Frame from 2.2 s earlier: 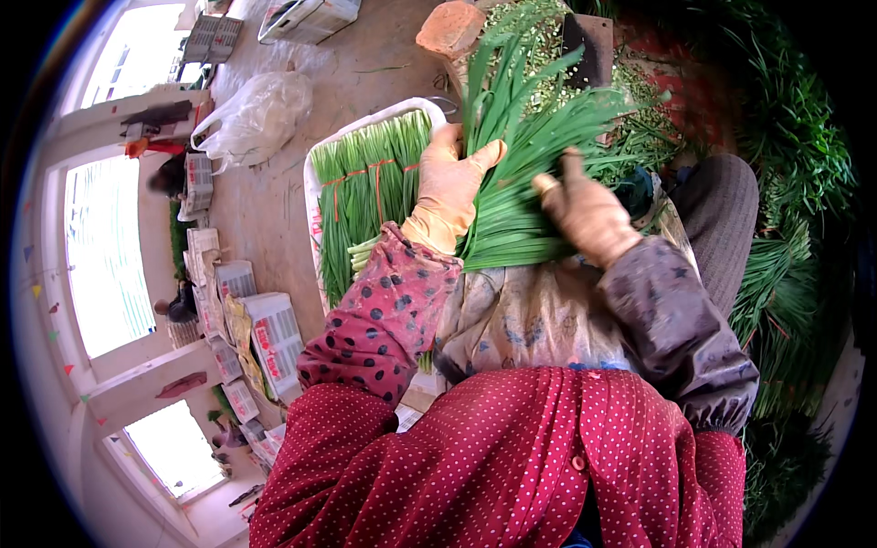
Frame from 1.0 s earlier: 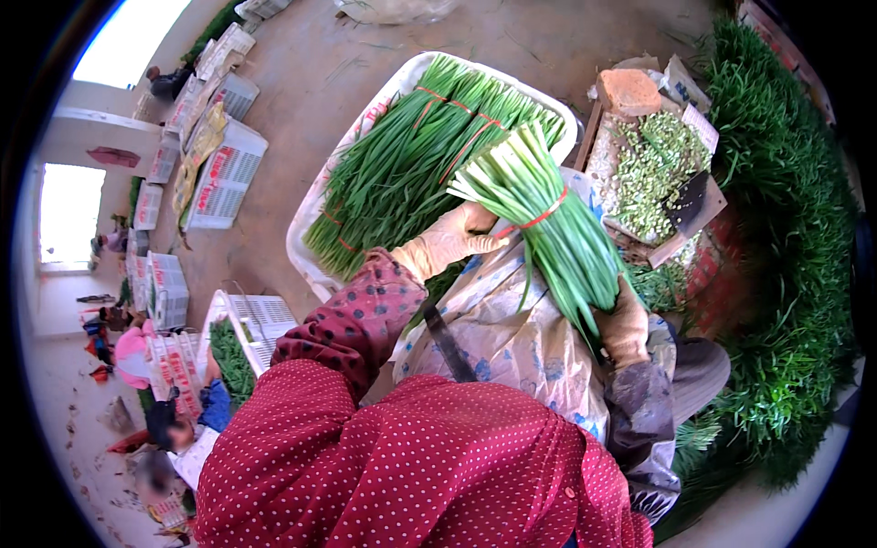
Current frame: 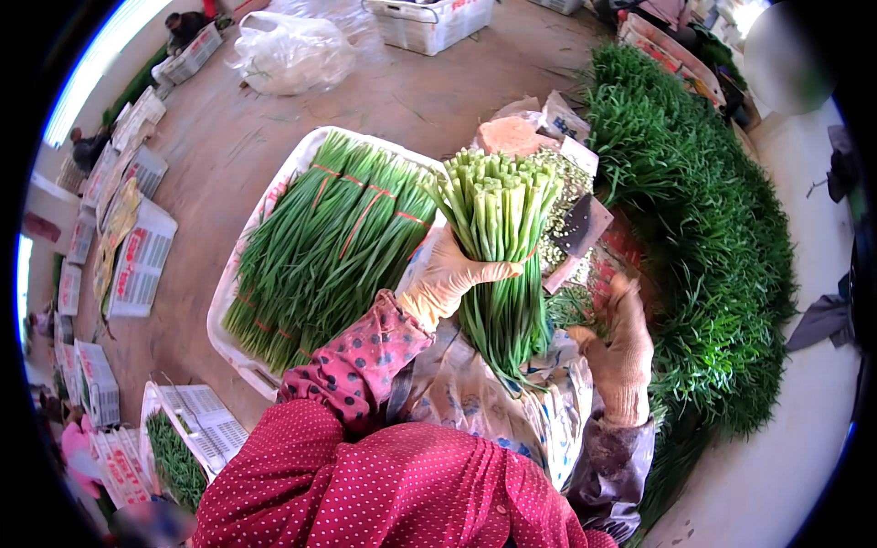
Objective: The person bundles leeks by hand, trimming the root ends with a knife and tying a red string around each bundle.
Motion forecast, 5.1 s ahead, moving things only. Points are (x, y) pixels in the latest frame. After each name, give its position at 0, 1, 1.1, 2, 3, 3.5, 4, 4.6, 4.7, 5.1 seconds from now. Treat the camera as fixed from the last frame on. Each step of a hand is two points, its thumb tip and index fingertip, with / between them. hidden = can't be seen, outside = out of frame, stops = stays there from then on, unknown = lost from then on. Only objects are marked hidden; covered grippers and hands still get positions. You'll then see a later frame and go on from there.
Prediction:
leek bundle tied with red string: (502, 274) (529, 289) (526, 282) (514, 248) (517, 284) (458, 241) (410, 209) (419, 223) (469, 221) (429, 190)
left hand: (521, 274)/(508, 207) (558, 309)/(529, 229) (558, 299)/(530, 226) (503, 279)/(485, 189) (507, 297)/(511, 237) (408, 173)/(434, 163) (303, 160)/(346, 137) (344, 176)/(396, 146) (441, 183)/(478, 159) (392, 143)/(424, 125)
right hand: (566, 338)/(613, 289) (573, 239)/(610, 204) (514, 283)/(556, 229) (491, 311)/(553, 257) (636, 169)/(645, 153) (614, 239)/(624, 231) (449, 334)/(459, 295) (550, 294)/(591, 235) (510, 316)/(585, 212) (526, 335)/(541, 280)

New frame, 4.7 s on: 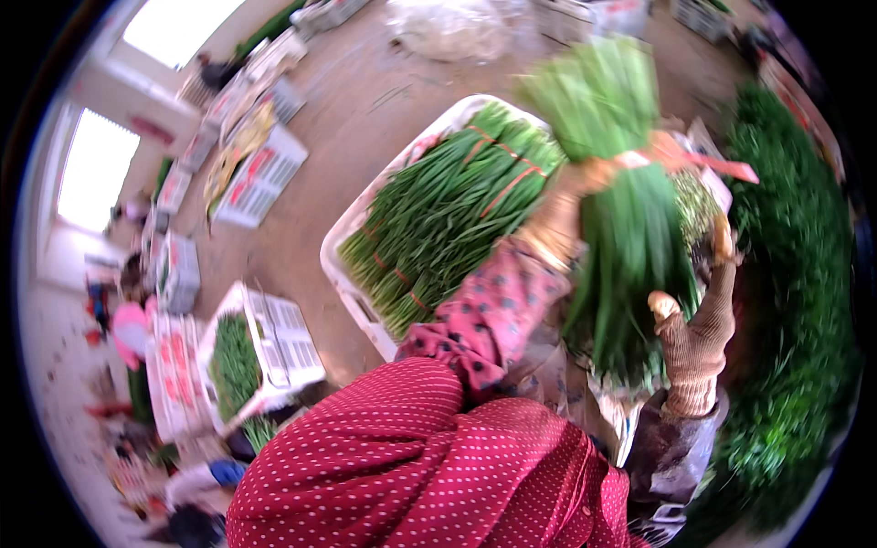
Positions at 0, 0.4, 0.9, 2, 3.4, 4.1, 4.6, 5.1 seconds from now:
leek bundle tied with red string: (623, 205) (595, 165) (336, 126) (287, 130) (448, 142) (449, 124) (433, 111) (454, 137)
left hand: (610, 160)/(639, 152) (572, 113)/(596, 107) (288, 49)/(270, 30) (304, 98)/(270, 78) (475, 125)/(451, 101) (476, 129)/(445, 96) (455, 118)/(415, 90) (483, 138)/(462, 111)
right hand: (645, 301)/(724, 224) (635, 341)/(662, 292) (642, 306)/(640, 286) (583, 190)/(593, 174) (459, 160)/(468, 158) (465, 165)/(462, 156) (467, 162)/(469, 148) (464, 168)/(472, 152)

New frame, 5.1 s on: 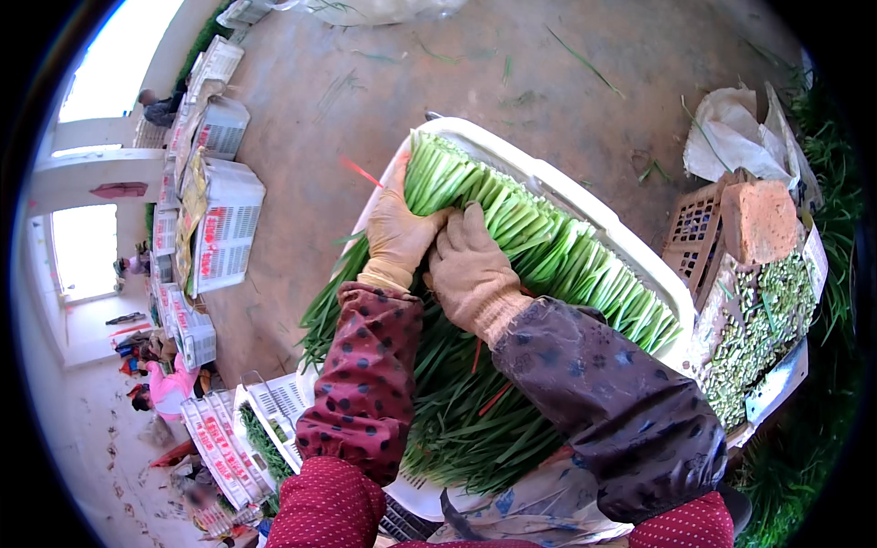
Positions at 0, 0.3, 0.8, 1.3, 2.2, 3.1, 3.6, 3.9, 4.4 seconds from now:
leek bundle tied with red string: (404, 212) (403, 220) (377, 265) (355, 286) (382, 278) (409, 234) (383, 216) (429, 244) (426, 265)
left hand: (457, 202)/(408, 146) (454, 193)/(400, 145) (494, 192)/(424, 158) (468, 196)/(431, 166) (403, 255)/(358, 248) (405, 257)/(375, 238) (472, 149)/(435, 110) (457, 145)/(432, 114) (445, 128)/(414, 97)
right hand: (433, 273)/(441, 233) (429, 260)/(442, 246) (556, 170)/(538, 136) (498, 188)/(487, 153) (423, 178)/(414, 155) (495, 224)/(481, 184) (475, 210)/(468, 167) (579, 343)/(591, 302) outside

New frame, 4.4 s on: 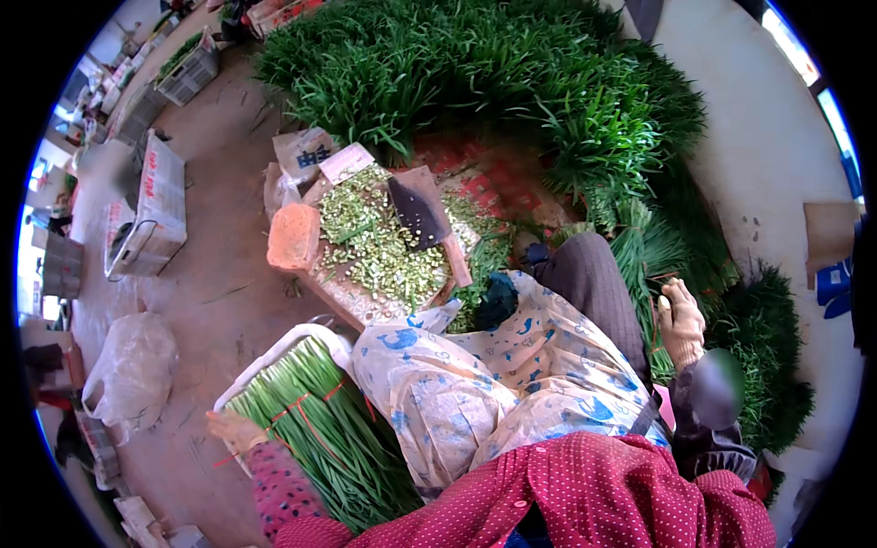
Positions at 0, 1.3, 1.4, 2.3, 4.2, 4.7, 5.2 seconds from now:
leek bundle tied with red string: hidden hidden hidden hidden (451, 251) (576, 215) (560, 315)
left hand: (227, 409)/(209, 413) (457, 293)/(449, 275) (457, 300)/(447, 280) (479, 307)/(460, 283) (423, 256)/(424, 220) (503, 244)/(588, 181) (522, 337)/(529, 292)
right hand: (665, 302)/(668, 289) (585, 226)/(585, 224) (548, 207)/(548, 204) (403, 114)/(411, 107) (556, 268)/(543, 227) (593, 225)/(586, 153) (570, 220)/(560, 155)

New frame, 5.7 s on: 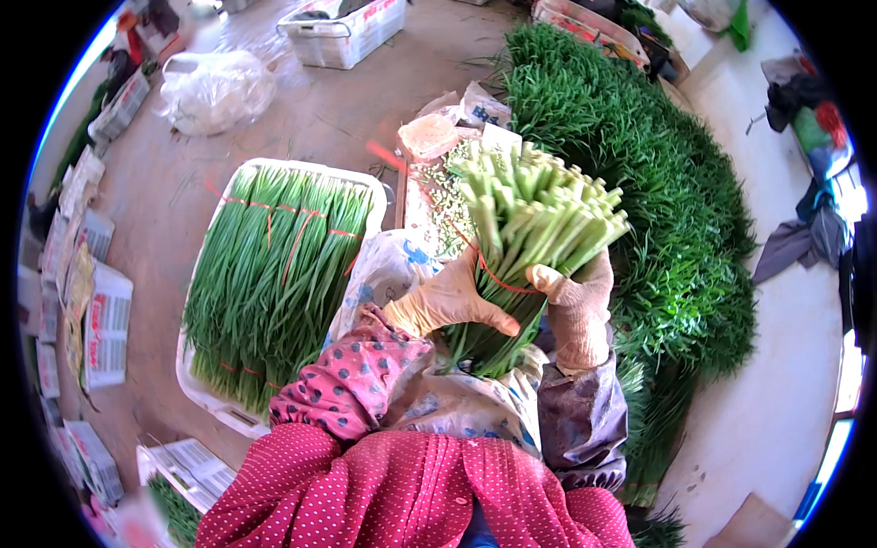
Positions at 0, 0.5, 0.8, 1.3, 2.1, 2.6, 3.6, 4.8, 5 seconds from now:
leek bundle tied with red string: (518, 267) (454, 82) (412, 166) (436, 178) (437, 175) (433, 173) stops
cleaver with wooden handle: (543, 205) (543, 205) (543, 205) (540, 205) (543, 202) (565, 178) (535, 189) (522, 175) (509, 198)
left hand: (524, 328)/(519, 235) (473, 115)/(476, 58) (428, 189)/(452, 140) (442, 220)/(466, 171) (456, 216)/(478, 157) (470, 215)/(479, 161) (450, 205)/(486, 188) (469, 207)/(479, 176) (465, 214)/(481, 168)
right hand: (534, 268)/(569, 208) (472, 333)/(481, 306) (487, 299)/(496, 292) (486, 273)/(499, 276) (508, 241)/(501, 247) (525, 233)/(530, 233) (499, 246)/(507, 241) (491, 210)/(495, 215) (483, 241)/(489, 243)

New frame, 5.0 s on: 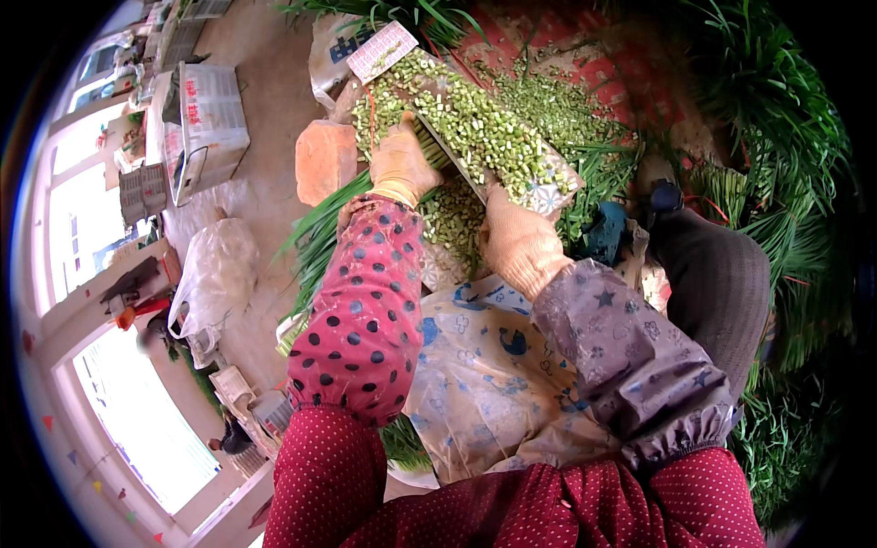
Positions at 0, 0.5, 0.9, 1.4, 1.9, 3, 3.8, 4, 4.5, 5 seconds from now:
leek bundle tied with red string: (364, 195) (372, 197) (367, 211) (349, 231) (423, 436) (464, 480) (432, 489) (443, 510) (421, 487) (560, 437)
cleaver with wooden handle: (449, 153) (454, 113) (479, 163) (479, 163) (479, 163) (479, 163) (479, 163) (479, 163) (479, 163) hidden
left hand: (448, 178)/(406, 112) (415, 227)/(365, 142) (420, 221)/(376, 152) (399, 252)/(301, 163) (383, 487)/(389, 338) (385, 495)/(386, 401) (314, 501)/(397, 444) (451, 511)/(407, 513) (449, 467)/(531, 508) (420, 503)/(416, 484)
right hand: (485, 217)/(499, 201) (480, 176)/(499, 136) (413, 139)/(446, 100) (580, 64)/(575, 60) outside unknown

